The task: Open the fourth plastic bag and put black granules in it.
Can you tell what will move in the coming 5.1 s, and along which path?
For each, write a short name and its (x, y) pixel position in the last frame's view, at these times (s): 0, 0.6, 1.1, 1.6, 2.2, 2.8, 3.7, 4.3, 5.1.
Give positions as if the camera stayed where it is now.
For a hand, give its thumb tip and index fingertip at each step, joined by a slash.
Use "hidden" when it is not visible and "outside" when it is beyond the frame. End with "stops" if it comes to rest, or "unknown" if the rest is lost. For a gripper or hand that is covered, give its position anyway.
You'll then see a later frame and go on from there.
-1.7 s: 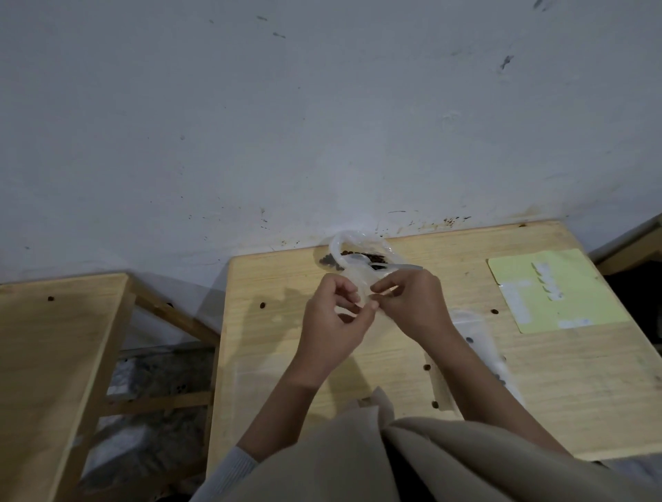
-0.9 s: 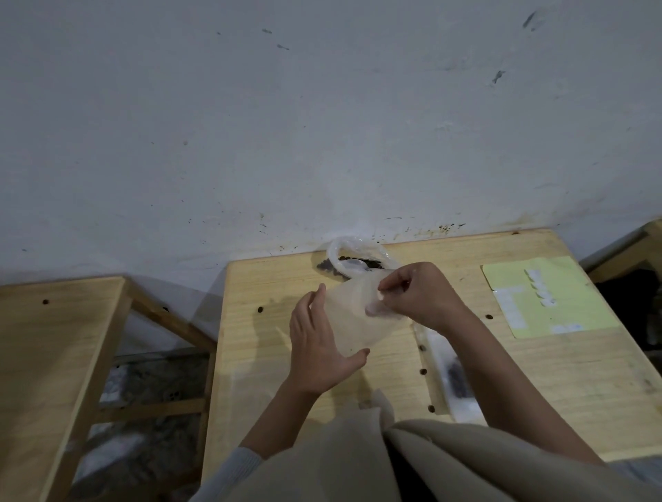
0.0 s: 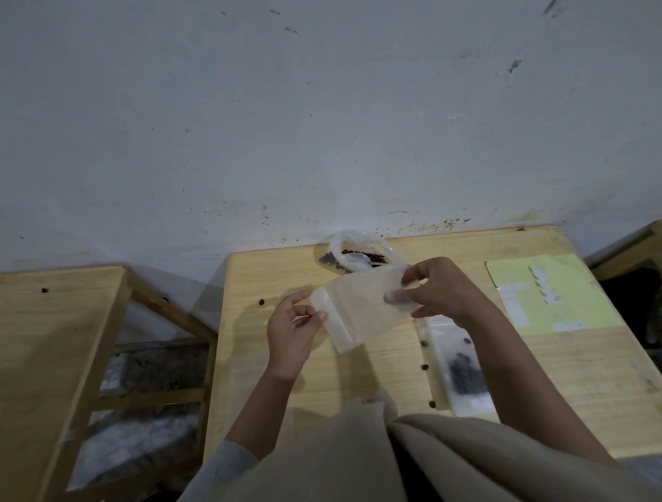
left hand: (324, 315)/(313, 291) (324, 316)/(314, 310) (336, 321)/(325, 308) (321, 315)/(318, 312) (326, 310)/(315, 307) (320, 312)/(323, 310) (312, 313)/(316, 318) (317, 324)/(316, 321) (392, 315)/(358, 263)
right hand: (382, 298)/(397, 286) (382, 299)/(398, 286) (377, 296)/(396, 283) (379, 293)/(395, 283) (381, 295)/(398, 286) (380, 298)/(397, 288) (377, 302)/(395, 289) (389, 300)/(402, 287) (365, 295)/(376, 284)

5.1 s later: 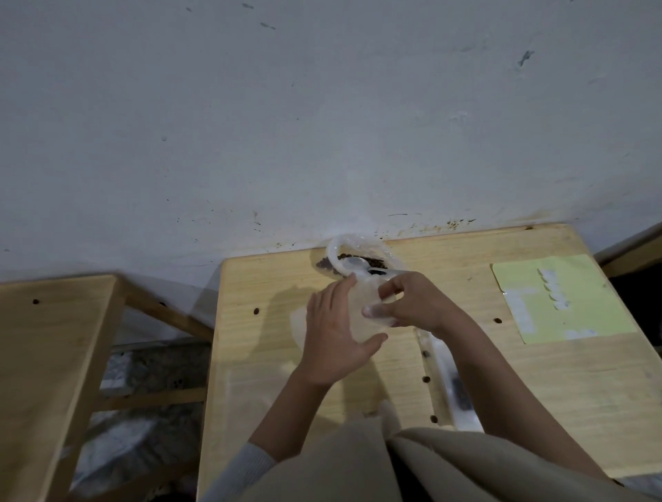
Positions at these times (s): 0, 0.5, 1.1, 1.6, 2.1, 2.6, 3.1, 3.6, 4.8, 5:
translucent plastic zip bag: (360, 311) (350, 297) (354, 293) (362, 292) (354, 294) (354, 295) (349, 296) (350, 293) (346, 287) (346, 287)
metal spoon: (385, 269) (386, 270) (387, 250) (398, 272) (398, 261) (400, 264) (388, 260) (383, 267) (375, 261) (371, 265)
left hand: (390, 333)/(354, 275) (366, 311)/(340, 279) (376, 293)/(341, 252) (384, 301)/(347, 252) (373, 305)/(342, 257) (369, 308)/(341, 254) (366, 307)/(335, 261) (366, 304)/(338, 259) (360, 298)/(331, 258) (361, 297)/(332, 257)
right hand: (361, 310)/(373, 298) (409, 274)/(416, 283) (403, 244)/(395, 248) (418, 271)/(406, 272) (431, 260)/(416, 262) (433, 257)/(417, 260) (406, 262)/(398, 260) (402, 264)/(388, 263) (390, 257)/(382, 258) (385, 258)/(374, 260)

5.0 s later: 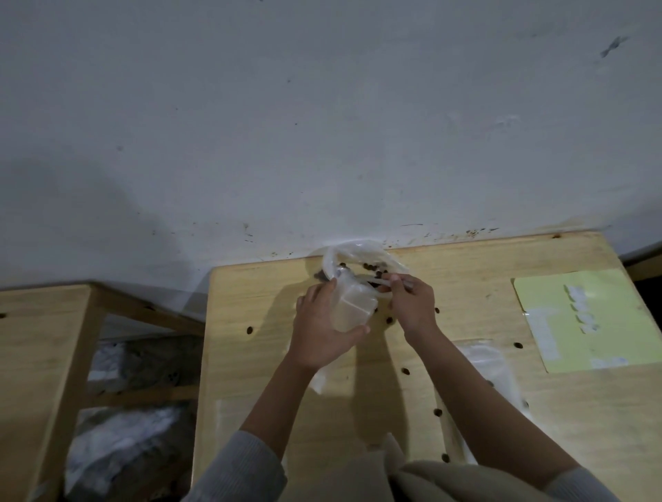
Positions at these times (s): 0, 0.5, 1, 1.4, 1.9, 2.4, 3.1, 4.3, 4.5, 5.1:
translucent plastic zip bag: (351, 311) (343, 315) (347, 314) (338, 319) (385, 356) (426, 391) (450, 398) (447, 362) (457, 377) (458, 390)
metal spoon: (380, 282) (401, 280) (419, 281) (402, 282) stops
left hand: (368, 324)/(335, 274) (362, 332)/(328, 282) (368, 338)/(330, 286) (367, 351)/(313, 291) (414, 400)/(363, 325) (419, 392)/(418, 402) (478, 408)/(465, 406) (464, 361)/(448, 368) (469, 361)/(473, 370) (478, 384)/(434, 330)
right hand: (395, 275)/(382, 277) (437, 281)/(419, 282) (454, 285)/(437, 281) (428, 287)/(456, 279) (428, 379)/(426, 384) (497, 404)/(498, 422) (510, 423)/(514, 432) (519, 374)/(511, 380) (535, 360)/(514, 361) (490, 386)/(501, 363)

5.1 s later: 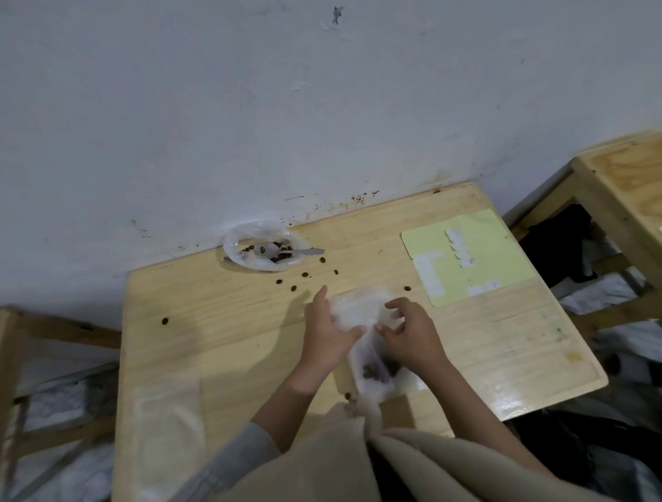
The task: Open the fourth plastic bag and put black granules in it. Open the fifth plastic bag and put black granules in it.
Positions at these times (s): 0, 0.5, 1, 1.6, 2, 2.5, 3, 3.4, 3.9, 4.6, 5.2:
translucent plastic zip bag: (169, 437) (169, 437) (169, 437) (176, 436) (175, 422) (242, 322) (256, 302) (249, 318) (245, 326) (237, 354) (265, 330)
left hand: (364, 324)/(327, 287) (361, 330)/(348, 301) (248, 370)/(233, 345) (154, 429)/(140, 408) (151, 387)/(145, 367) (217, 310)/(208, 307) (247, 297)/(241, 294) (240, 297)/(231, 293) (239, 293)/(233, 291) (235, 310)/(234, 305) (255, 310)/(250, 306)
right hand: (377, 324)/(387, 304) (379, 332)/(389, 324) (278, 359)/(280, 344) (193, 407)/(199, 396) (208, 363)/(204, 363) (251, 314)/(257, 325) (251, 311)/(266, 319) (252, 312)/(251, 319) (259, 306)/(254, 307) (263, 312)/(258, 314) (276, 297)/(262, 297)

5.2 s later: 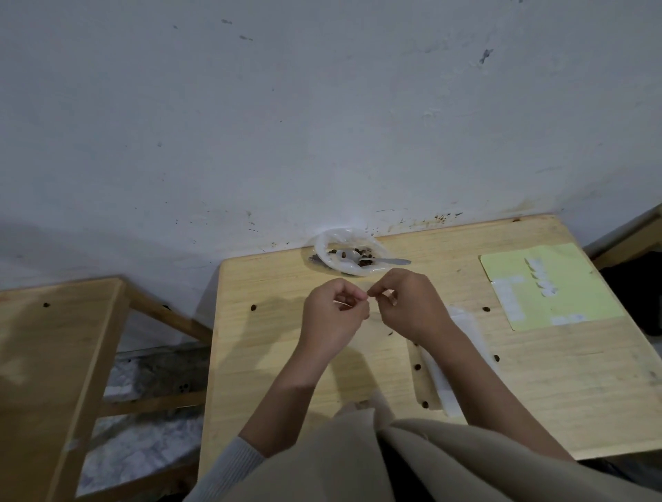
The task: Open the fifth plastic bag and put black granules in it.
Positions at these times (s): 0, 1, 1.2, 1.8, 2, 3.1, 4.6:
translucent plastic zip bag: (370, 323) (357, 313) (361, 313) (365, 307) (360, 307) (349, 300) (356, 290)
left hand: (365, 303)/(366, 298) (364, 351)/(326, 278) (362, 352)/(323, 277) (335, 323)/(321, 308) (331, 321)/(314, 310) (370, 315)/(333, 273) (378, 297)/(331, 245)
right hand: (381, 295)/(367, 293) (380, 315)/(386, 294) (384, 312)/(389, 295) (387, 299)/(400, 286) (384, 300)/(397, 286) (399, 272)/(403, 278) (415, 254)/(405, 253)

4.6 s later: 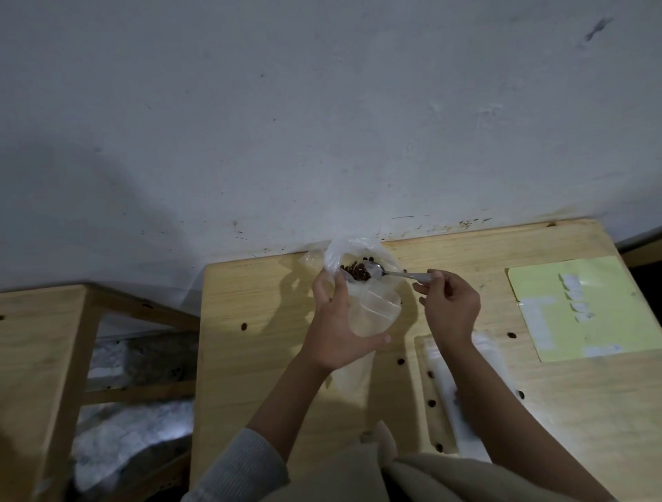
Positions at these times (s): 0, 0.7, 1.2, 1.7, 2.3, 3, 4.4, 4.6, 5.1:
translucent plastic zip bag: (367, 323) (372, 325) (356, 320) (351, 318) (354, 316) (372, 318) (355, 317) (355, 314) (361, 314)
metal spoon: (401, 274) (398, 273) (400, 277) (411, 273) (403, 255) (386, 280) (415, 274) (408, 283) (398, 278)
left hand: (393, 335)/(337, 263) (395, 335)/(339, 266) (379, 330)/(323, 267) (374, 336)/(326, 271) (375, 337)/(321, 269) (397, 338)/(334, 266) (377, 337)/(318, 270) (379, 334)/(318, 269) (383, 335)/(327, 270)
right hand: (437, 274)/(425, 273) (434, 264)/(421, 267) (442, 282)/(428, 282) (461, 261)/(447, 265) (448, 250)/(435, 249) (423, 277)/(407, 280) (469, 266)/(455, 269) (452, 266)/(439, 272) (429, 279)/(419, 274)

